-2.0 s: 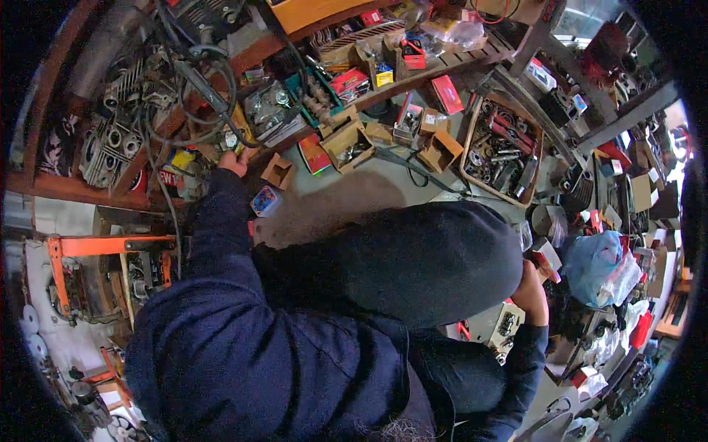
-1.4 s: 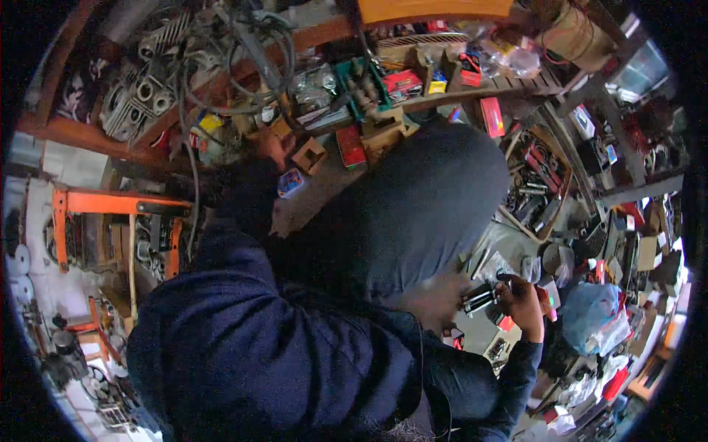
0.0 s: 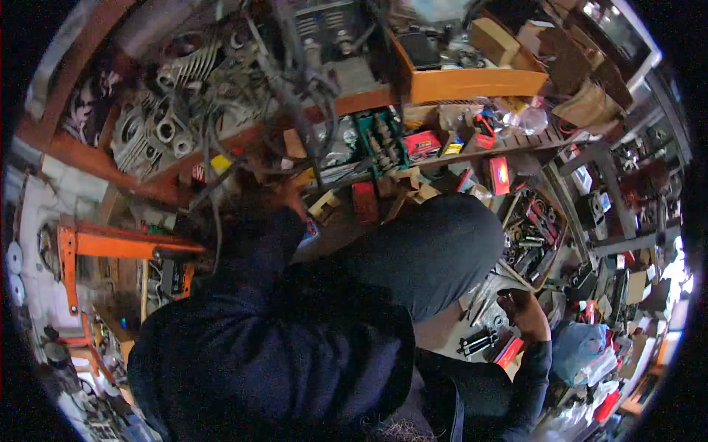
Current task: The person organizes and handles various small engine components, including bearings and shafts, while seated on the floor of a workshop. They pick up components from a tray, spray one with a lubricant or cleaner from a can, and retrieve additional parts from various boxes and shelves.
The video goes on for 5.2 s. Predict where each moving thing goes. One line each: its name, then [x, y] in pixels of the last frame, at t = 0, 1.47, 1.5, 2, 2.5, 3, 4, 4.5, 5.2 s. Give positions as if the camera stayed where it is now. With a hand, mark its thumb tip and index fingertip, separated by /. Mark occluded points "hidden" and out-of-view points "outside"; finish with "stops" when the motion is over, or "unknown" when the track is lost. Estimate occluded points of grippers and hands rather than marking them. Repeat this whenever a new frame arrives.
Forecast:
short steel camshaft: [509, 295] [514, 312] [514, 313] [509, 306] [544, 331] [587, 361] [586, 355] [548, 355] [537, 388]
steel ball bearing: hidden hidden hidden [329, 166] [411, 237] [576, 306] [567, 331] [581, 323] [549, 373]
small clear plastic bag: hidden hidden hidden [326, 159] [382, 211] [549, 294] [529, 304] [548, 273] [580, 288]
left hand: [292, 183]/[290, 170] [343, 128]/[333, 126] [341, 128]/[331, 125] [313, 149]/[329, 153] [397, 229]/[425, 218] [569, 299]/[584, 284] [553, 297]/[554, 301] [615, 323]/[615, 312] [603, 305]/[605, 301]
right hand: [502, 299]/[504, 296] [504, 317]/[507, 313] [504, 319]/[508, 314] [502, 308]/[502, 308] [515, 318]/[519, 312] [585, 340]/[582, 332] [584, 337]/[579, 330] [574, 339]/[569, 326] [557, 378]/[560, 365]

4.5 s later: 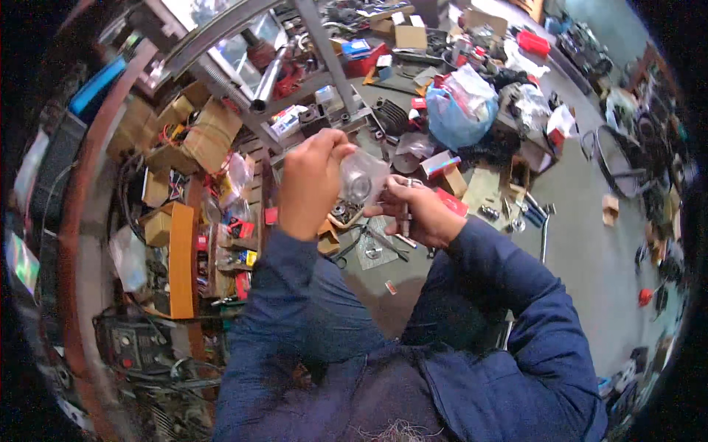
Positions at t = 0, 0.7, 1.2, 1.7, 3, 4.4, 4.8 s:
short steel camshaft: [406, 208] [455, 205] [489, 204] [460, 202] [393, 194] [513, 219] hidden
steel ball bearing: [360, 186] [436, 194] [481, 176] [429, 176] [366, 193] [363, 216] [386, 209]
small clear plastic bag: [361, 177] [392, 124] [488, 182] [488, 182] [488, 182] [488, 182] [490, 174]
left hand: [349, 148]/[339, 149] [387, 114]/[384, 110] [478, 176]/[481, 136] [417, 171]/[432, 154] [387, 211]/[383, 176] [356, 203]/[366, 210] [383, 211]/[389, 212]
right hand: [389, 178]/[378, 184] [443, 183]/[431, 179] [494, 173]/[481, 163] [460, 193]/[449, 184] [409, 200]/[398, 186] [514, 202]/[517, 202] [490, 185]/[490, 188]

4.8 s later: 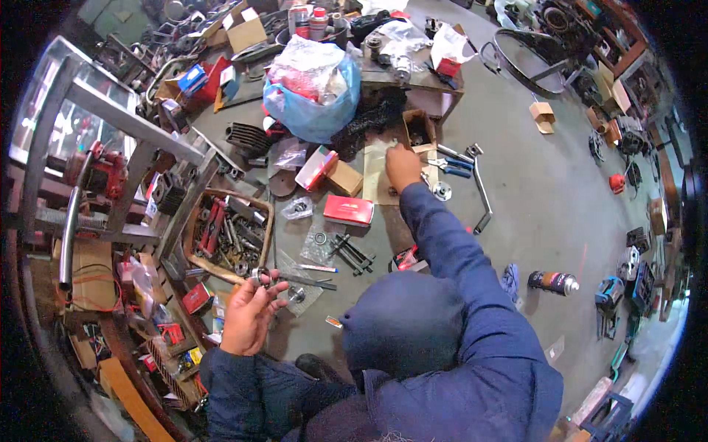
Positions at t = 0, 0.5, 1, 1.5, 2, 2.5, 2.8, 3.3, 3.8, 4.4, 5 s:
steel ball bearing: [262, 277] [253, 267] [284, 293] [293, 257] [284, 272] [293, 261] [301, 268] [302, 279] hidden hidden hidden
small clear plastic bag: [382, 149] [291, 267] [291, 293] [297, 282] [289, 265] [285, 251] [297, 257] [290, 277] [273, 301] [198, 332] [199, 377]
left hand: [259, 283]/[268, 278] [282, 274]/[263, 265] [305, 301]/[289, 288] [279, 279]/[278, 268] [274, 268]/[275, 265] [285, 267]/[282, 259] [289, 273]/[286, 267] [298, 280]/[300, 278] [293, 305]/[287, 287] [205, 338]/[231, 328] [204, 368]/[212, 353]
right hand: [389, 159]/[392, 161] [313, 275]/[305, 258] [293, 300]/[283, 280] [302, 259]/[294, 253] [294, 275]/[291, 264] [298, 264]/[299, 255] [307, 276]/[308, 263] [316, 285]/[306, 275] [307, 290]/[293, 284] [221, 275]/[215, 235] [219, 348]/[212, 323]

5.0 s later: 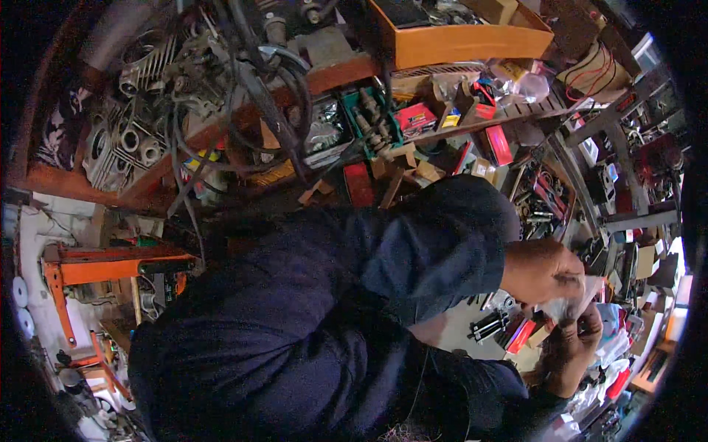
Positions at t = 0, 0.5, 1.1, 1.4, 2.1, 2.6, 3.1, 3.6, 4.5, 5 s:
short steel camshaft: hidden hidden hidden hidden [568, 324] [574, 357] [513, 382] hidden hidden hidden
small clear plastic bag: [573, 301] [503, 282] [584, 257] [593, 269] [597, 290] [600, 338] [527, 368] [515, 328] hidden hidden
worn cardboard box of bearings: [269, 175] [269, 175] [275, 165] [275, 147] [253, 192] [412, 199] [461, 316] stops
left hand: [571, 302]/[562, 292] [509, 270]/[514, 262] [295, 168]/[299, 166] [264, 158]/[268, 157] [246, 223]/[248, 223] [352, 221]/[352, 218] [427, 283]/[439, 278] [375, 273]/[383, 271] [384, 227]/[390, 217] [359, 195]/[349, 179]
right hand: [570, 320]/[573, 296] [515, 316]/[534, 265] [580, 269]/[567, 264] [600, 280]/[583, 283] [606, 294]/[590, 287] [610, 337]/[598, 334] [536, 362]/[527, 360] [507, 343]/[517, 323] [470, 357]/[472, 347] [472, 363]/[478, 345]

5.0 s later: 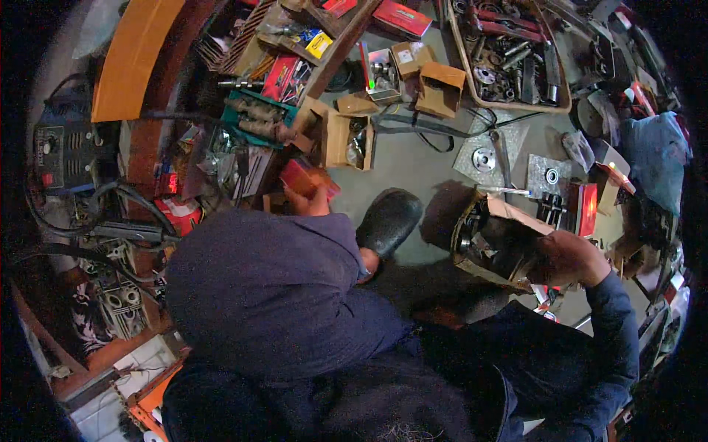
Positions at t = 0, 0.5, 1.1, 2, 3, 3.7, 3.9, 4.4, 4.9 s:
worn cardboard box of bearings: [498, 243] [498, 243] [501, 239] [522, 235] [522, 243] [519, 232] stops
crinkled clear bag with metal part: hidden hidden hidden [507, 224] [507, 224] [505, 206] [503, 205] [482, 172] [481, 209]
left hand: [321, 175]/[304, 167] [308, 172]/[276, 170] [355, 96]/[340, 87] [486, 221]/[511, 204] [487, 223]/[523, 197] [504, 187]/[502, 187] [500, 172]/[502, 171] [490, 113]/[487, 123] [502, 161]/[500, 168]
right hand: [538, 284]/[538, 254] [539, 279]/[541, 261] [550, 288]/[549, 265] [548, 291]/[555, 275] [513, 291]/[528, 260] [502, 281]/[507, 260] [502, 274]/[504, 266] [487, 267]/[488, 260] [493, 277]/[502, 280]

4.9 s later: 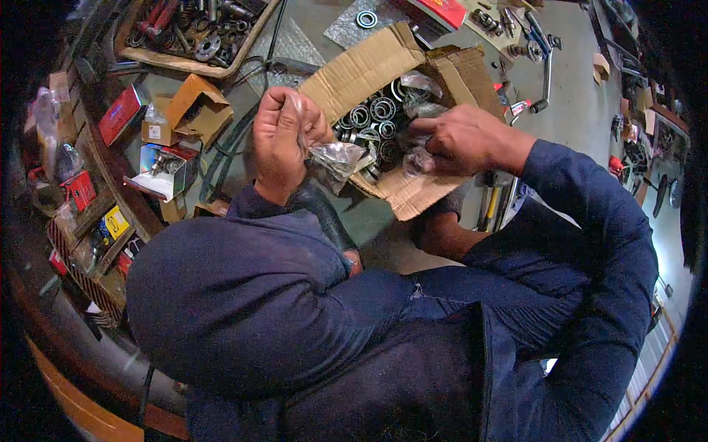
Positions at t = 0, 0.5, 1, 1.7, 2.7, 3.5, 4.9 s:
crinkled clear bag with metal part: [334, 159] [318, 165] [326, 190] [334, 196] [332, 193] [334, 190] hidden
left hand: [293, 97]/[302, 102] [284, 104]/[292, 112] [315, 130]/[313, 134] [338, 141]/[334, 143] [333, 135]/[328, 139] [337, 138]/[331, 138] [356, 157]/[351, 152]
right hand: [432, 162]/[443, 151] [435, 154]/[433, 140] [452, 141]/[457, 131] [380, 169]/[381, 146] [393, 163]/[415, 151] [408, 137]/[413, 128] [403, 157]/[412, 142]

